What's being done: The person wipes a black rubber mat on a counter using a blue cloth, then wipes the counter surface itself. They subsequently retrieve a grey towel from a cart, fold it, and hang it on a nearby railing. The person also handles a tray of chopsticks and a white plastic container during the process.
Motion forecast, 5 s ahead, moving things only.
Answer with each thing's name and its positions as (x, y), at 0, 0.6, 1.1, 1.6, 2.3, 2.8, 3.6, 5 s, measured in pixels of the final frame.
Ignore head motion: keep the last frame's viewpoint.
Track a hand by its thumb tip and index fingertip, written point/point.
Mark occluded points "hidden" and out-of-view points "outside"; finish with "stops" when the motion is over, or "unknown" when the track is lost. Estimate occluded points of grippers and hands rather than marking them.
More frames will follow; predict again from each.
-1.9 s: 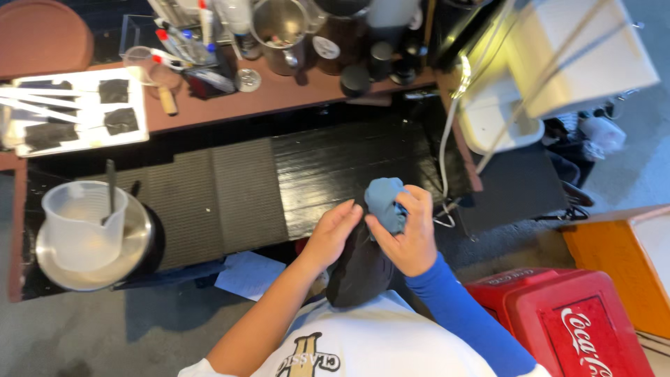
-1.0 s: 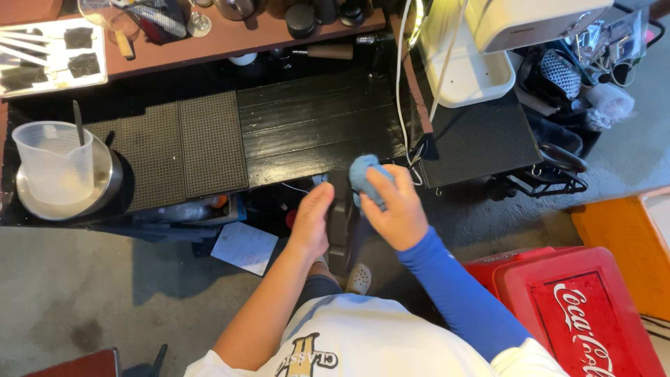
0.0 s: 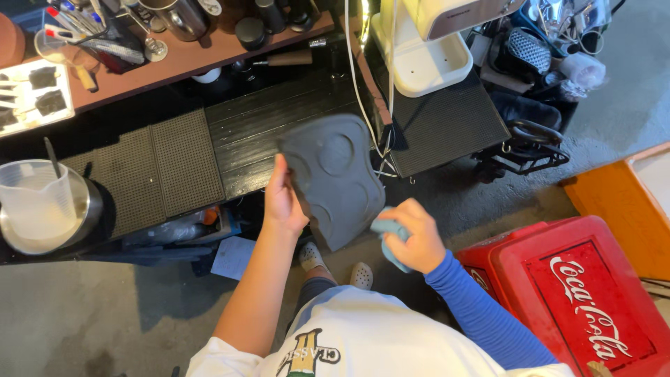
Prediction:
black rubber tamping mat: (331, 180) (359, 157) (336, 209) (322, 201) (287, 133) (294, 136) stops
blue cloth: (392, 239) (342, 189) (343, 174) (366, 181) (379, 197) (344, 129) (313, 111) (322, 154)
left hand: (278, 155)/(305, 142) (305, 157)/(323, 148) (305, 173)/(320, 165) (283, 169)/(296, 159) (301, 178)/(302, 157) (290, 154)/(258, 153) (283, 146)/(265, 125) (286, 151)/(266, 122)
right hand: (389, 232)/(382, 216) (348, 222)/(339, 196) (357, 205)/(341, 190) (369, 199)/(361, 183) (386, 191)/(387, 179) (360, 115)/(365, 116) (275, 122)/(272, 99) (329, 127)/(322, 123)

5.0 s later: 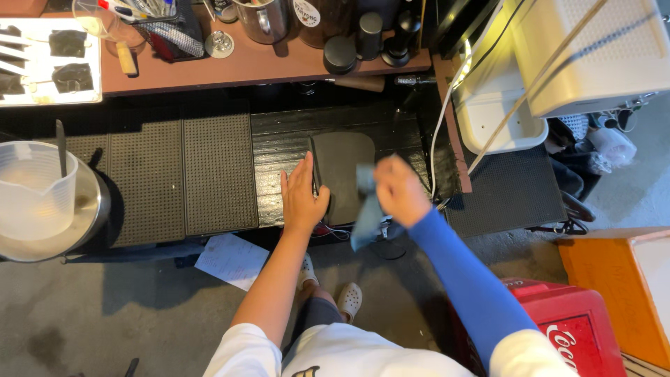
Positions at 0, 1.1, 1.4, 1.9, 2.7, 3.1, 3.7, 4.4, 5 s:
black rubber tamping mat: (341, 175) (341, 175) (341, 175) (341, 175) (341, 175) (341, 175) (341, 175) (357, 173) (340, 177)
blue cloth: (367, 209) (375, 215) (368, 182) (380, 248) (382, 239) (366, 164) (369, 220) (455, 190) (376, 140)
left hand: (322, 188)/(308, 153) (318, 185)/(308, 151) (318, 185)/(308, 153) (322, 187)/(312, 155) (321, 183)/(311, 152) (319, 183)/(305, 151) (316, 183)/(306, 150) (349, 185)/(350, 173) (353, 152)/(364, 145)
right hand: (382, 182)/(375, 176) (389, 185)/(376, 177) (357, 163)/(360, 136) (371, 215)/(360, 196) (372, 234)/(364, 224) (327, 149)/(315, 125) (347, 244)/(336, 235) (484, 194)/(487, 162) (372, 136)/(386, 105)

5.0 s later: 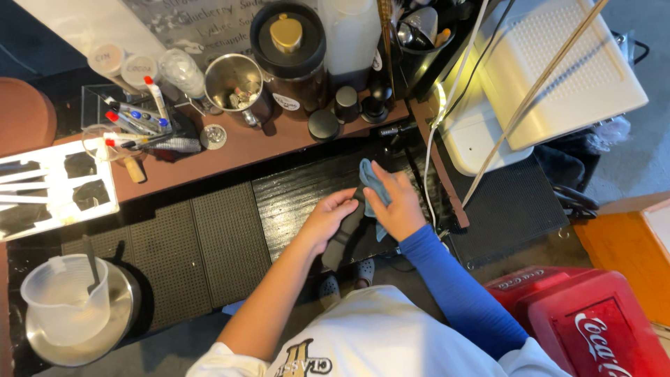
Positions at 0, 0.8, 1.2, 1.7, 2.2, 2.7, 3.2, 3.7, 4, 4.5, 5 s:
black rubber tamping mat: (348, 228) (352, 222) (352, 235) (340, 212) (340, 216) (322, 215) (310, 228) stops
blue cloth: (374, 195) (370, 207) (358, 217) (345, 243) (359, 252) (361, 267) (341, 200) (358, 199) (357, 203) (353, 231) (364, 230)
left hand: (355, 203)/(364, 193) (352, 199)/(360, 194) (339, 193)/(351, 203) (338, 201)/(341, 198) (337, 195)/(341, 195) (295, 197)/(300, 196) (312, 240)/(284, 212) (319, 244)/(290, 214) (319, 244)/(289, 214) (318, 245)/(287, 213) (321, 277)/(287, 217)
right hand: (369, 191)/(376, 163) (370, 203)/(372, 196) (354, 231)/(364, 196) (337, 262)/(328, 240) (350, 239)/(350, 234) (357, 256)/(359, 251) (317, 209)/(301, 194) (325, 206)/(318, 194) (324, 196)/(326, 187) (344, 217)/(345, 212) (320, 224)/(316, 202)

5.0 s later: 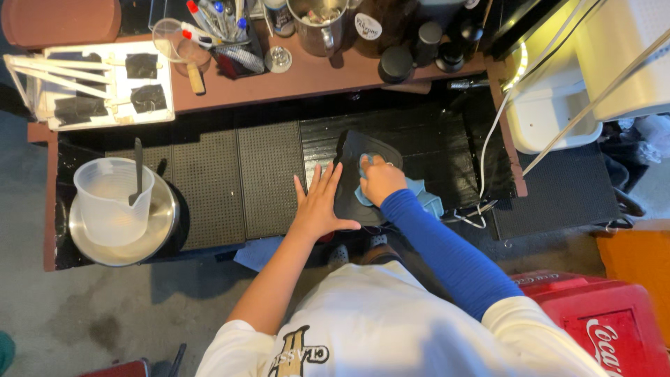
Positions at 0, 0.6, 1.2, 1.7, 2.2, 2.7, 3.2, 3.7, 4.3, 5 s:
blue cloth: (406, 195) (409, 182) (397, 197) (410, 179) (405, 177) (406, 182) (403, 189) (399, 193) (399, 199) (419, 190)
left hand: (359, 231)/(337, 164) (353, 233)/(339, 164) (351, 231)/(339, 163) (354, 232)/(334, 164) (354, 232)/(335, 164) (353, 230)/(333, 161) (352, 229)/(325, 158) (351, 225)/(323, 156) (348, 227)/(330, 159) (352, 230)/(330, 160)
right hand: (362, 181)/(363, 159) (373, 163)/(371, 147) (383, 199)/(373, 186) (361, 172)/(359, 148) (360, 171)/(354, 146) (352, 181)/(348, 162) (349, 203)/(338, 173) (354, 219)/(338, 202) (353, 221)/(346, 198) (397, 198)/(387, 170)

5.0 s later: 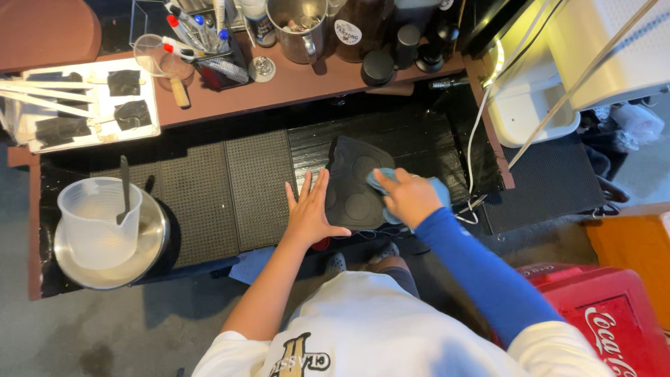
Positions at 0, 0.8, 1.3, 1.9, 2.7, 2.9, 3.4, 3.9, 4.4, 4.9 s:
blue cloth: (411, 195) (408, 188) (415, 205) (403, 174) (382, 177) (378, 180) (391, 188) (366, 203) (366, 198) (355, 203)
right hand: (390, 204)/(378, 177) (392, 203)/(370, 186) (382, 223)/(373, 206) (360, 168)/(353, 143) (355, 160)/(338, 141) (366, 163)/(349, 145) (394, 194)/(389, 167) (363, 185)/(356, 157) (341, 177)/(338, 146) (343, 171)/(343, 147)

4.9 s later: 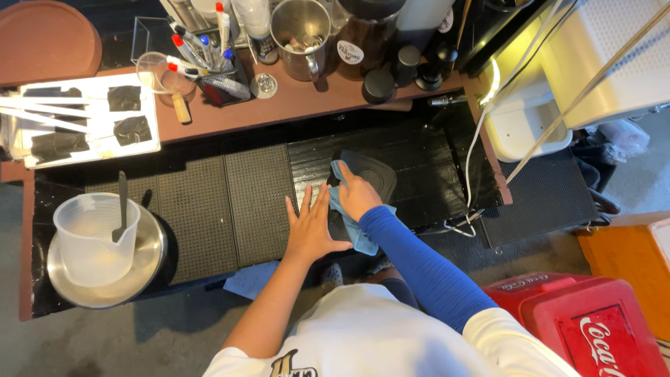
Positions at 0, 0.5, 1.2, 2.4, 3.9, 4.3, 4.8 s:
black rubber tamping mat: (361, 194) (361, 194) (361, 194) (361, 194) (370, 226) (282, 250) (221, 287)
blue cloth: (354, 217) (356, 220) (351, 230) (362, 223) (442, 223) (411, 192) (328, 192)
left hand: (348, 248)/(325, 188) (347, 247)/(327, 187) (346, 250)/(324, 187) (348, 246)/(321, 187) (348, 195)/(332, 187) (247, 258)/(236, 260) (200, 306)/(193, 312)
right hand: (342, 186)/(342, 161) (348, 187)/(340, 177) (344, 211)/(330, 195) (337, 225)/(326, 196) (447, 205)/(468, 183) (394, 178)/(414, 149) (303, 172)/(299, 149)

